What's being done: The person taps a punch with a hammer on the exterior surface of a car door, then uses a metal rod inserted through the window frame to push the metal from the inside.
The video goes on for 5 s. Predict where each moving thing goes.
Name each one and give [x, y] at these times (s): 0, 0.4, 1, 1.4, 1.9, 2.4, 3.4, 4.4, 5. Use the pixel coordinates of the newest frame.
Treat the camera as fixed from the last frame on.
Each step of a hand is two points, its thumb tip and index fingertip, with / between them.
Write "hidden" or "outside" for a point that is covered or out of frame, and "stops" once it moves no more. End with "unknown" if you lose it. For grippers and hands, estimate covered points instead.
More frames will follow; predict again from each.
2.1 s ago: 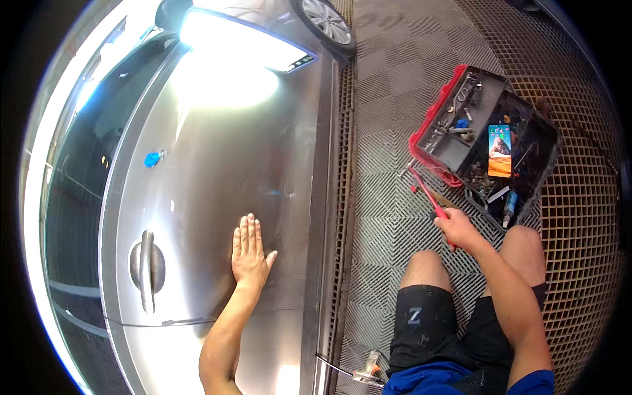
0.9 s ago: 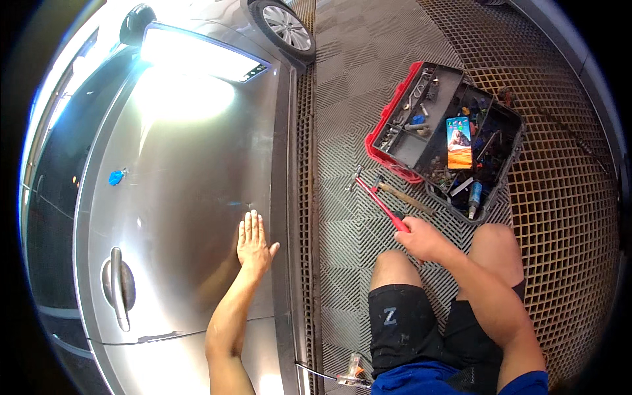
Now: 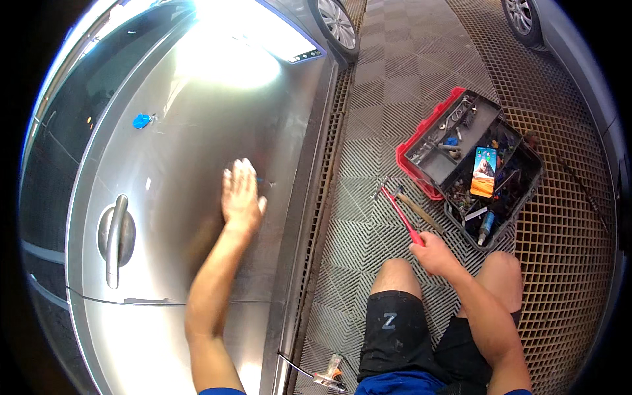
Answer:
red-handled hammer: [402, 215] [410, 212] [399, 208] [412, 214] [416, 211] [413, 208] [411, 216] [418, 216] [430, 217]
left hand: [264, 198]/[249, 166] [258, 193]/[241, 159] [263, 221]/[246, 185] [228, 133]/[205, 102] [255, 214]/[237, 178] [200, 162]/[170, 129] [164, 152]/[126, 130] [134, 239]/[118, 234] [138, 230]/[127, 234]
right hand: [413, 248]/[417, 250] [419, 241]/[422, 245] [411, 238]/[415, 238] [422, 242]/[427, 244] [423, 232]/[426, 235] [421, 229]/[424, 232] [419, 235]/[423, 238] [427, 236]/[432, 238] [441, 243]/[446, 242]

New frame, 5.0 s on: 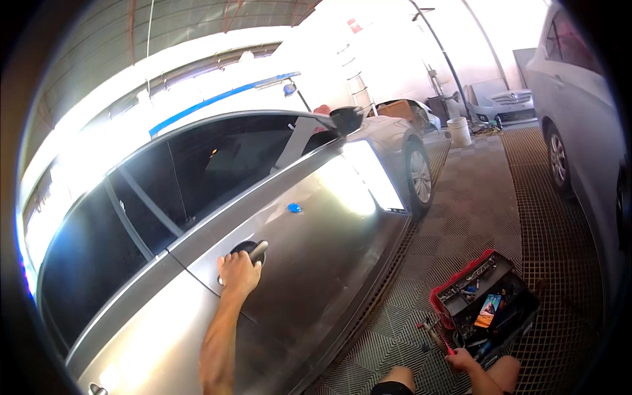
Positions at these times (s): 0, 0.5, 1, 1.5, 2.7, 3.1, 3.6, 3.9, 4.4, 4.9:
red-handled hammer: [441, 340] [416, 351] [416, 345] [421, 341] [422, 355] [455, 350] [472, 329] [465, 334] [451, 300] [443, 319]
gray car front door: [301, 242] [301, 242] [301, 242] [294, 240] [297, 237] [310, 227] [392, 187] [373, 196] [358, 201] [355, 197]
left hand: [259, 265]/[244, 261] [261, 264]/[244, 256] [259, 250]/[246, 255] [258, 250]/[246, 258] [196, 282]/[192, 267] [250, 312]/[214, 275] [409, 283]/[357, 232] [359, 306]/[295, 263] [347, 317]/[292, 280] [338, 251]/[227, 262]
right hand: [444, 359]/[448, 360] [426, 371]/[428, 367] [426, 365]/[427, 361] [428, 363]/[428, 359] [431, 374]/[431, 371] [451, 358]/[448, 355] [467, 349]/[464, 345] [460, 353]/[457, 349] [453, 324]/[449, 320] [440, 340]/[439, 334]

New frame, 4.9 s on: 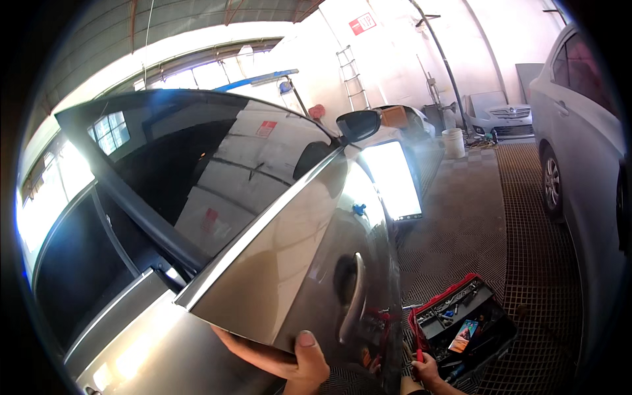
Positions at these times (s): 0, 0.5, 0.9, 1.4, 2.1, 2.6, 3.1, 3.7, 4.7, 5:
red-handled hammer: [418, 342] [437, 288] [422, 249] [398, 251] [392, 259] [398, 252] [412, 255] [413, 256] [406, 257] [402, 257]
left hand: [301, 329]/[207, 316] [302, 334]/[208, 310] [310, 338]/[209, 305] [307, 341]/[210, 307] unknown
right hand: [413, 361]/[413, 356] [430, 324]/[431, 314] [414, 298]/[414, 291] [409, 308]/[412, 294] [413, 315]/[418, 290] [414, 314]/[418, 291] [414, 314]/[420, 291] [417, 316]/[422, 293] [413, 316]/[418, 292] [411, 315]/[414, 292]

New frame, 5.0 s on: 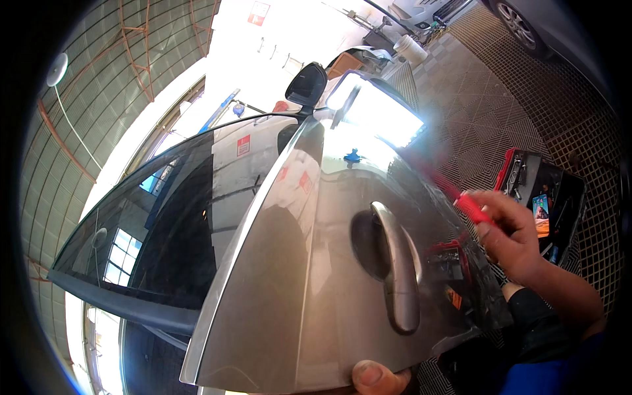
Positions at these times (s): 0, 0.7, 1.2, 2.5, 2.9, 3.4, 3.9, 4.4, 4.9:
red-handled hammer: [427, 170] [419, 169] [413, 195] [433, 152] [439, 138] [425, 136] [427, 138] [431, 136] [574, 132]
gray car front door: hidden hidden [329, 208] [330, 195] [329, 189] [330, 182] [334, 185] [336, 177] [362, 189]
right hand: [481, 232]/[468, 202] [483, 229]/[471, 199] [483, 232]/[470, 200] [495, 217]/[482, 184] [493, 214]/[480, 180] [484, 207]/[473, 174] [489, 194]/[475, 163] [499, 200]/[484, 159] [574, 190]/[576, 182]

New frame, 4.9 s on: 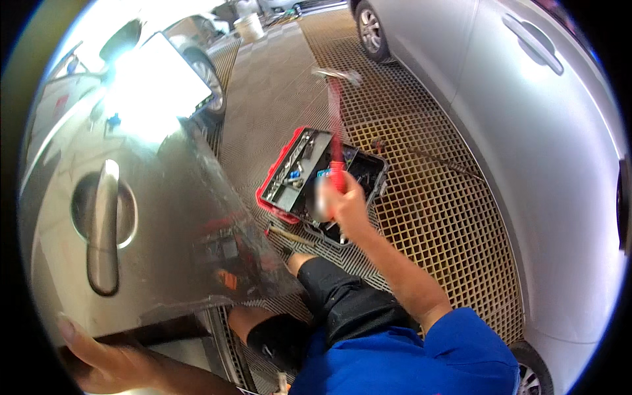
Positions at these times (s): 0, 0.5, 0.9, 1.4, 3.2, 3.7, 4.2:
red-handled hammer: [336, 138] [382, 209] [323, 240] hidden [287, 257] [287, 272] [321, 276]
gray car front door: [123, 188] [129, 209] [133, 221] [118, 202] stops
right hand: [324, 188]/[330, 181] [378, 241]/[383, 241] [344, 260]/[351, 259] [306, 252]/[313, 253] [300, 268]/[308, 270] [302, 288]/[310, 284] [335, 293]/[343, 293]

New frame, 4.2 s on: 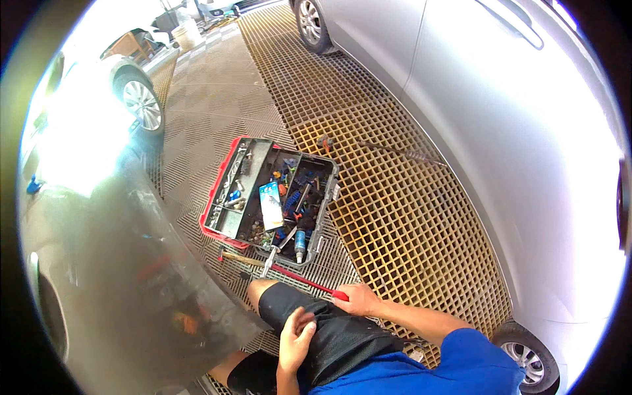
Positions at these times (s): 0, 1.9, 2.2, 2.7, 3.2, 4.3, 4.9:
red-handled hammer: [309, 282] [320, 316] [323, 315] [337, 285] [328, 301] [105, 225] [76, 162]
small metal punch: hidden hidden [319, 192] [330, 258] [349, 312] hidden hidden
left hand: [312, 324]/[304, 308] [315, 315]/[326, 318] [322, 310]/[332, 313] [325, 272]/[328, 260] [360, 309]/[352, 297] unknown
right hand: [332, 301]/[340, 298] [319, 179]/[328, 178] [319, 175]/[326, 174] [334, 258]/[337, 249] [348, 333]/[345, 318] [167, 328]/[170, 308] [82, 266]/[95, 235]

